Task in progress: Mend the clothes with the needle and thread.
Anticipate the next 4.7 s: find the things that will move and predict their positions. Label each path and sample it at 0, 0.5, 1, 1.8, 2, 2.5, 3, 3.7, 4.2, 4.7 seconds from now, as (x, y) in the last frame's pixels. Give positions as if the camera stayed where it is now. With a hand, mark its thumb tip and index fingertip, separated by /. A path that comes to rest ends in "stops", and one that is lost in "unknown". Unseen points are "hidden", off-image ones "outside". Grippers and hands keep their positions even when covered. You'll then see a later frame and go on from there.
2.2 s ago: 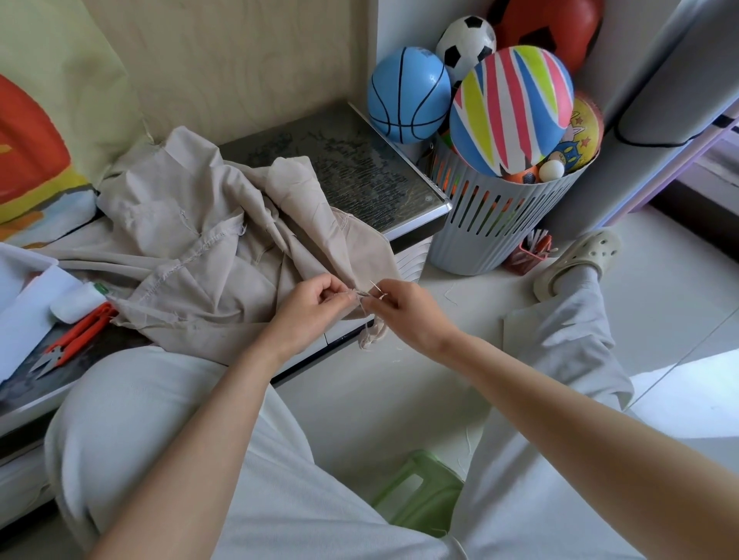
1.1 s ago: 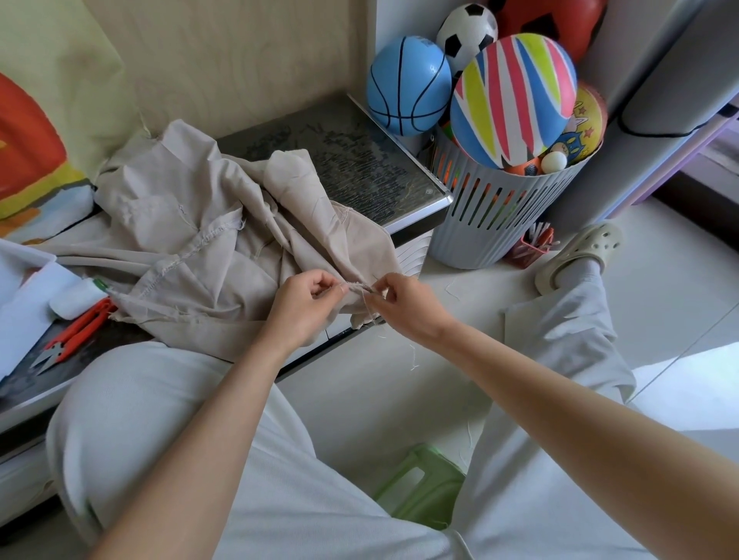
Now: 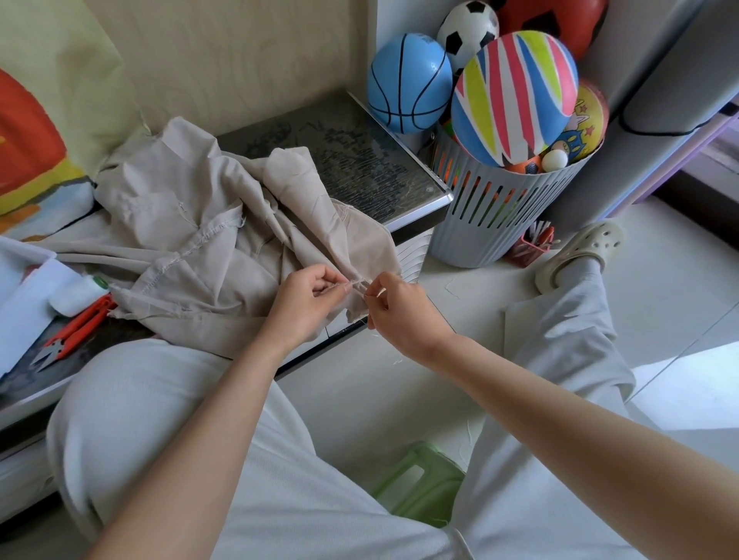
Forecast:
beige garment with frayed seams: (236, 239) (237, 239) (236, 240) (235, 240) (237, 240) (237, 239) (236, 239) (236, 242) (247, 251) (247, 251)
sewing needle with white thread: (363, 291) (358, 285) (355, 284) (360, 282) (360, 282) (374, 273) (418, 298) (423, 262) (464, 249) (468, 256)
left hand: (349, 286)/(349, 287) (353, 286)/(352, 284) (351, 284)/(347, 289) (359, 279)/(364, 281) (361, 280)/(363, 283) (385, 302)/(377, 301) (363, 303)/(364, 307) (368, 332)/(362, 321) (395, 293)/(400, 311) (431, 264)/(438, 277)
right hand: (373, 292)/(368, 297) (362, 284)/(360, 289) (363, 289)/(360, 293) (360, 286)/(364, 303) (360, 285)/(365, 285) (388, 253)/(381, 261) (424, 301)/(416, 310) (413, 261)/(406, 282) (454, 248)/(443, 266) (446, 274)/(440, 271)

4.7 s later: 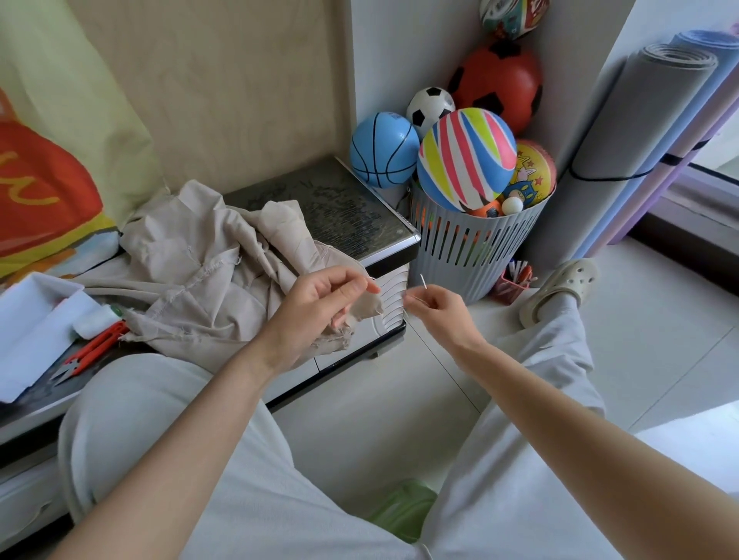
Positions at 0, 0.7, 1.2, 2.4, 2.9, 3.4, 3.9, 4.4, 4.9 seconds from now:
sewing needle with white thread: (423, 282) (395, 296) (439, 287) (416, 283) (403, 319) (390, 308) (403, 320) (361, 317) (349, 323)
left hand: (370, 279)/(379, 291) (354, 300)/(374, 296) (351, 320)/(358, 326) (345, 334)/(327, 314) (329, 346)/(329, 347) (336, 336)/(332, 336) (343, 353)/(345, 339) (335, 347)/(328, 340) (336, 343)/(329, 347)
right hand: (404, 297)/(401, 296) (373, 294)/(373, 309) (425, 285)/(422, 298) (397, 287)/(397, 309) (390, 352)/(393, 347) (398, 311)/(381, 312) (412, 325)/(393, 335) (358, 314)/(350, 321) (349, 328)/(340, 329)

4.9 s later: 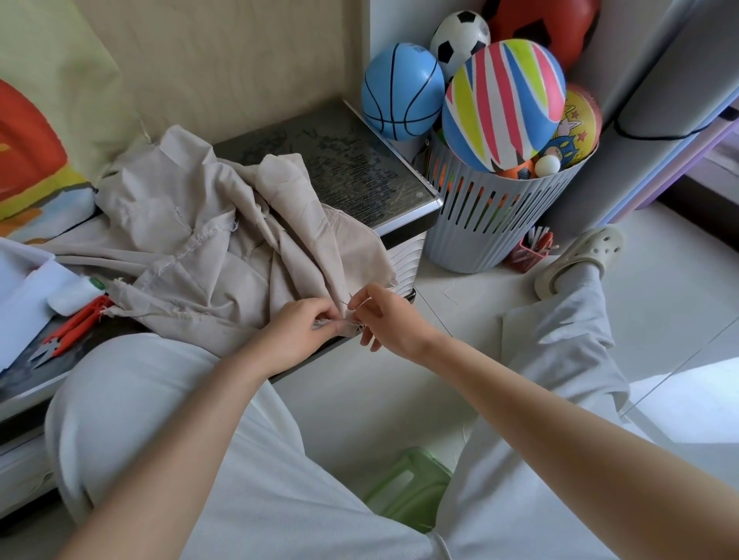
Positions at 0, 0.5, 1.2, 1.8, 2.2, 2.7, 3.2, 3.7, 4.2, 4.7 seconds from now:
sewing needle with white thread: (363, 303) (364, 300) (359, 307) (353, 304) (355, 293) (359, 289) (364, 296) (392, 291) (326, 297) (333, 293)
left hand: (348, 324)/(339, 329) (338, 304)/(335, 310) (330, 297)/(330, 308) (339, 299)/(340, 310) (337, 293)/(345, 297) (342, 298)/(350, 298) (346, 310)/(349, 313) (330, 292)/(339, 300) (328, 294)/(337, 301) (330, 288)/(332, 301)
right hand: (362, 308)/(353, 309) (369, 303)/(352, 307) (371, 308)/(356, 315) (355, 311)/(345, 320) (353, 299)/(348, 300) (348, 298)/(347, 295) (349, 305)/(352, 298) (384, 294)/(384, 300) (328, 312)/(322, 294) (333, 289)/(336, 298)

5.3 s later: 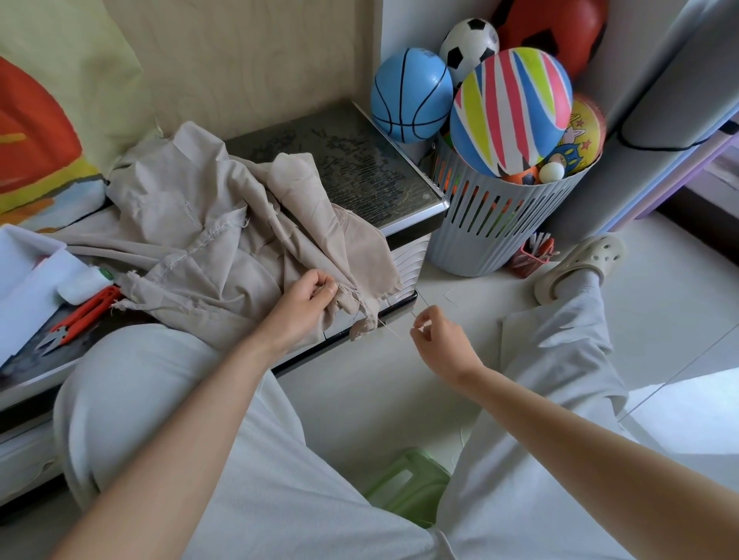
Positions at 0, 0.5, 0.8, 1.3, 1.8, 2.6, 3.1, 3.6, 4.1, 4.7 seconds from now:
sewing needle with white thread: (421, 300) (370, 290) (371, 292) (385, 317) (385, 303) (398, 348) (367, 296) (386, 337) (373, 301) (387, 289)
left hand: (333, 282)/(335, 293) (338, 289)/(338, 299) (340, 290)/(341, 300) (338, 288)/(339, 298) (341, 289)/(341, 298) (341, 289)/(342, 299) (340, 291)/(343, 301) (338, 289)/(340, 297) (344, 293)/(347, 303) (356, 306)/(352, 299)
right hand: (417, 326)/(418, 326) (359, 301)/(360, 311) (356, 303)/(357, 307) (376, 330)/(380, 338) (377, 318)/(376, 313) (398, 363)/(398, 365) (349, 306)/(354, 310) (381, 353)/(381, 357) (357, 309)/(362, 312) (371, 300)/(376, 306)

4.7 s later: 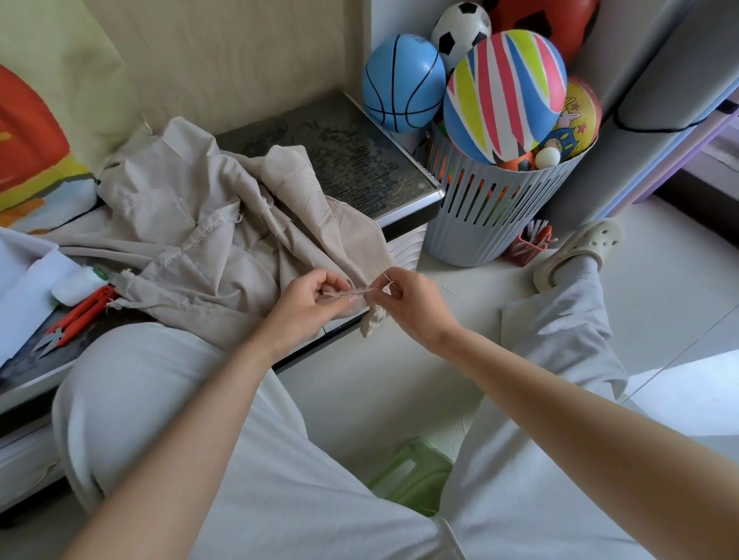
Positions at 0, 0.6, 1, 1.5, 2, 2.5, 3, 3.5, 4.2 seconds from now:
sewing needle with white thread: (385, 279) (383, 275) (378, 272) (368, 299) (360, 300) (349, 286) (343, 282) (338, 281) (346, 279)
left hand: (354, 298)/(350, 291) (354, 300)/(353, 300) (347, 296)/(348, 299) (343, 290)/(341, 294) (343, 292)/(342, 295) (344, 287)/(344, 285) (332, 272)/(332, 275) (332, 274)/(334, 276) (341, 280)/(344, 281)
right hand: (369, 291)/(374, 296) (381, 290)/(382, 294) (391, 281)/(371, 278) (377, 303)/(374, 308) (371, 302)/(368, 311) (353, 286)/(355, 297) (360, 291)/(349, 296) (334, 287)/(337, 304) (348, 273)/(355, 292)

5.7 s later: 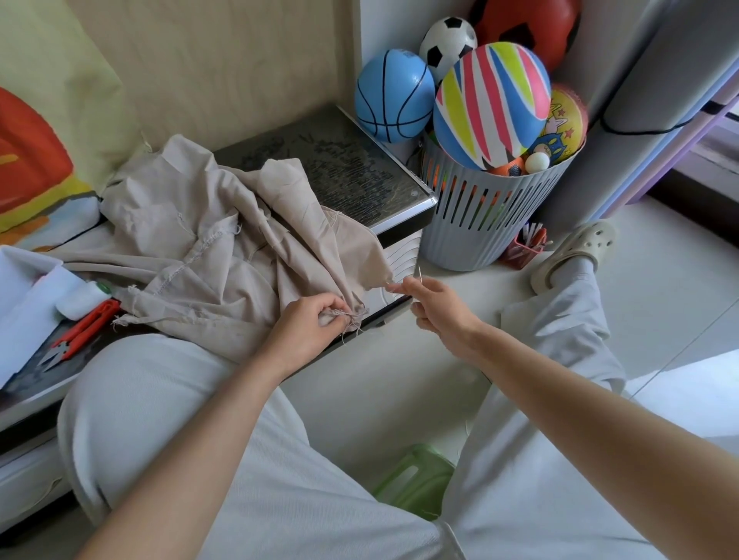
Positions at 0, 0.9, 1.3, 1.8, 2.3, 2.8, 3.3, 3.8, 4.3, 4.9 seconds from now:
sewing needle with white thread: (420, 275) (416, 278) (390, 296) (379, 292) (412, 292) (405, 272) (399, 287) (385, 295) (413, 263) (387, 257)
left hand: (346, 317)/(349, 318) (347, 318)/(350, 318) (349, 318)/(351, 318) (354, 320)/(352, 324) (346, 328)/(340, 335) (348, 331)/(341, 335) (349, 329)/(339, 336) (350, 329)/(342, 334) (349, 328)/(346, 334) (363, 320)/(350, 328)
right hand: (405, 277)/(390, 292) (404, 288)/(412, 303) (381, 299)/(387, 297) (366, 302)/(383, 315) (414, 297)/(416, 320) (390, 277)/(396, 292) (386, 290)/(384, 304) (369, 309)/(373, 318) (405, 261)/(397, 279) (390, 263)/(377, 257)

